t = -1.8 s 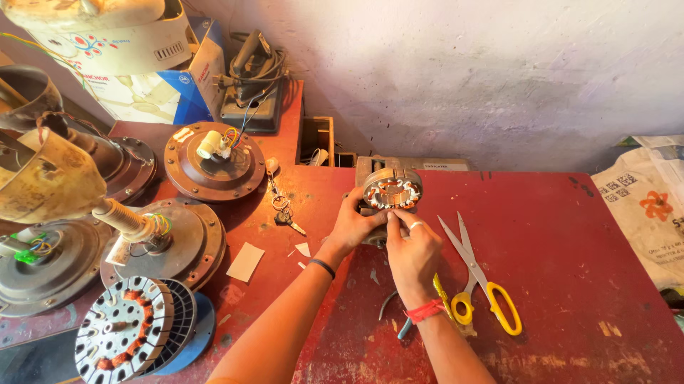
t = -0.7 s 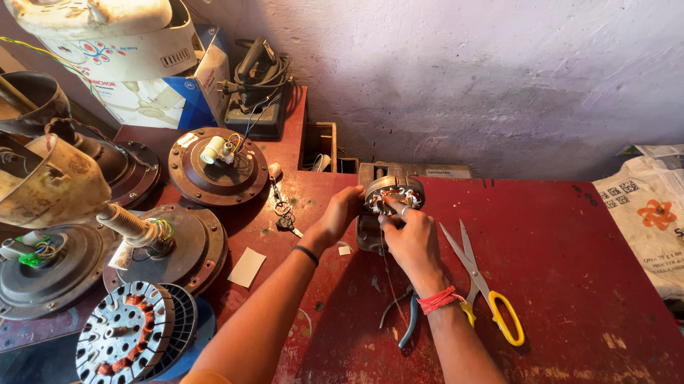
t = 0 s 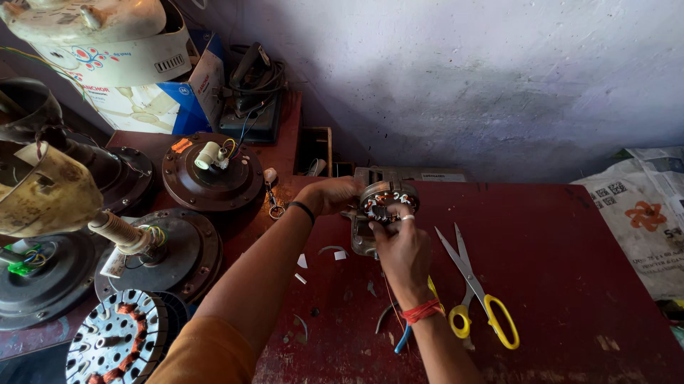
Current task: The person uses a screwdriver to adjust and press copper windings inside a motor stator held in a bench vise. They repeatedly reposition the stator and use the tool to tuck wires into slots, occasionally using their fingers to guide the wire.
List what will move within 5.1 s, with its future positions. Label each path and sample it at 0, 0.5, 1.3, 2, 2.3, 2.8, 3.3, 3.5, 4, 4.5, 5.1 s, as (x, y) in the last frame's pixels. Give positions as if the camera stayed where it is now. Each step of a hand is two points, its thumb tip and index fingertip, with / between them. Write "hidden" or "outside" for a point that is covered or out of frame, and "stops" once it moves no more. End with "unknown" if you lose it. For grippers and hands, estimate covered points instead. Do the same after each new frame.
thin copper wire strand: (390, 293) (392, 283) (378, 228) (381, 226) (380, 244) (382, 237) (385, 247) (385, 269) (391, 277) (376, 243) (369, 250)
left hand: (374, 194)/(373, 197) (376, 198)/(378, 202) (378, 199)/(375, 201) (378, 198)/(386, 202) (376, 203)/(384, 202) (384, 203)/(386, 204) (380, 200)/(383, 201) (368, 199)/(378, 189) (381, 231)/(381, 199) stops
right hand: (376, 223)/(391, 209) (370, 224)/(381, 203) (375, 238)/(379, 230) (382, 231)/(392, 223) (388, 221)/(389, 223) (391, 224)/(389, 227) (392, 225)/(396, 227) (389, 226)/(400, 225) (386, 228)/(391, 224) (376, 249)/(375, 248) (370, 259)/(370, 261)

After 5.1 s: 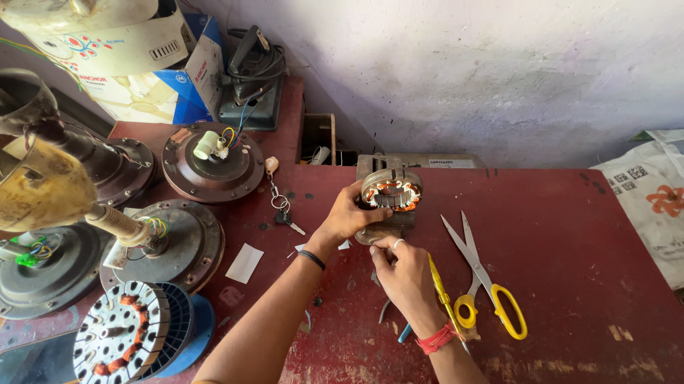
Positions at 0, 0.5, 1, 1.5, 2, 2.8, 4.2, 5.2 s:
thin copper wire strand: (373, 239) (371, 240) (377, 255) (375, 235) (372, 234) (372, 274) (366, 236) (401, 275)
left hand: (389, 215)/(388, 190) (391, 217)/(390, 195) (387, 218)/(382, 190) (373, 230)/(361, 233) (374, 228)/(366, 234) (368, 253)/(366, 256) (383, 214)/(383, 181) (388, 211)/(385, 176)
right hand: (374, 248)/(374, 250) (371, 252)/(373, 254) (407, 222)/(431, 181) (386, 222)/(378, 197) (380, 221)/(375, 204) (381, 218)/(375, 196) (372, 245)/(377, 236) (420, 334)/(427, 340)

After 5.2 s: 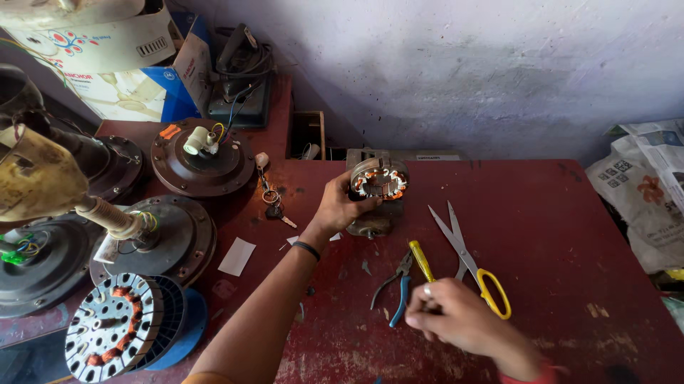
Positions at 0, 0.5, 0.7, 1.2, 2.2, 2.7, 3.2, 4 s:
thin copper wire strand: (391, 267) (374, 263) (374, 260) (390, 213) (414, 226) (391, 206) (403, 201) (385, 191)
right hand: (411, 321)/(417, 327) (389, 228)/(394, 220) (369, 225)/(372, 221) (402, 223)/(401, 225) (404, 193)/(397, 195) (396, 208)/(401, 204) (405, 199)/(407, 203) (387, 190)/(392, 180)

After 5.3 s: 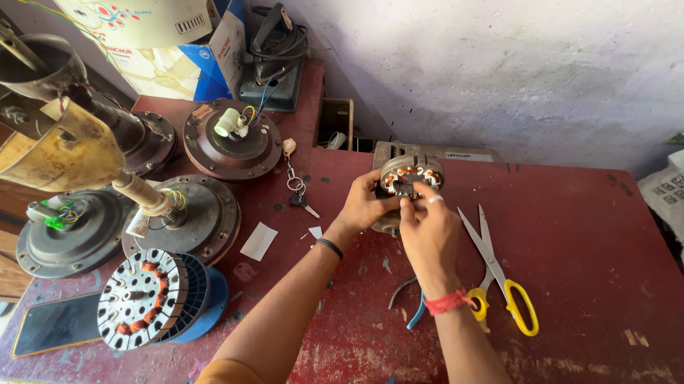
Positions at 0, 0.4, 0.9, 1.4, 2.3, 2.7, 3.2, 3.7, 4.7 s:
thin copper wire strand: (407, 197) (406, 200) (398, 197) (392, 213) (397, 224) (403, 244) (405, 257) (406, 258) (395, 239)
right hand: (406, 202)/(414, 187) (406, 205)/(410, 201) (399, 198)/(402, 193) (391, 216)/(397, 209) (400, 242)/(399, 235) (412, 228)/(420, 219) (412, 199)/(433, 186) (410, 201)/(433, 188) (396, 263)/(396, 260)

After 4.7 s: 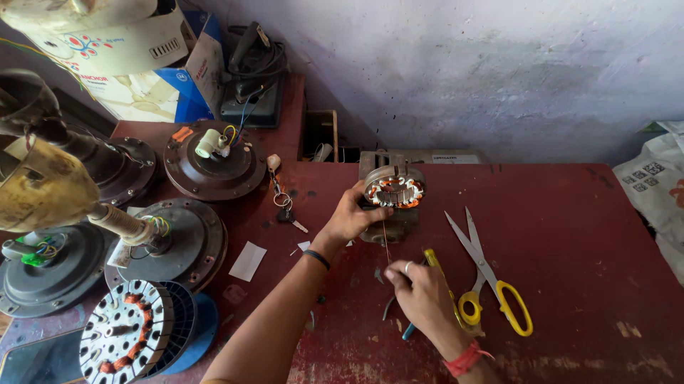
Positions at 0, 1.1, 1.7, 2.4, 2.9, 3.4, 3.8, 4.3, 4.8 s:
thin copper wire strand: (387, 247) (378, 233) (398, 218) (407, 201) (395, 193) (408, 250) (450, 227) (407, 214) (391, 264)
right hand: (389, 272)/(389, 269) (380, 234)/(378, 222) (403, 220)/(406, 215) (409, 202)/(414, 198) (397, 197)/(403, 189) (409, 227)/(396, 229) (485, 235)/(465, 236) (423, 219)/(436, 210) (387, 225)/(385, 221)

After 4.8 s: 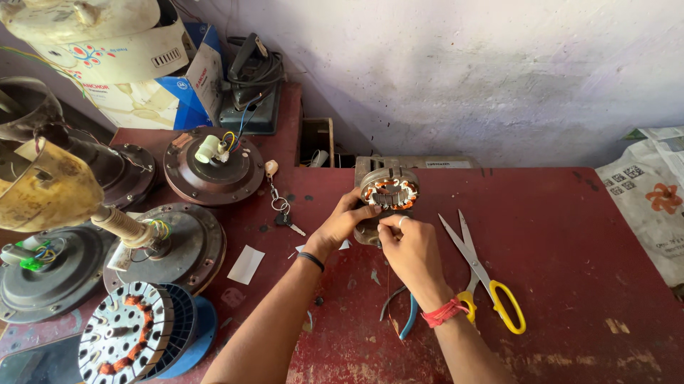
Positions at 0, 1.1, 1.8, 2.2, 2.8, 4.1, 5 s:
thin copper wire strand: (387, 267) (395, 274) (393, 270) (383, 207) (378, 206) (379, 221) (382, 226)
left hand: (378, 209)/(379, 199) (387, 214)/(382, 197) (389, 213)/(384, 197) (386, 213)/(382, 200) (357, 212)/(378, 193) (384, 216)/(385, 191) (379, 234)/(362, 236)
right hand: (383, 228)/(381, 224) (392, 198)/(396, 198) (391, 217)/(396, 214) (385, 208)/(390, 204) (382, 210)/(382, 201) (378, 224)/(383, 216) (427, 186)/(417, 175)

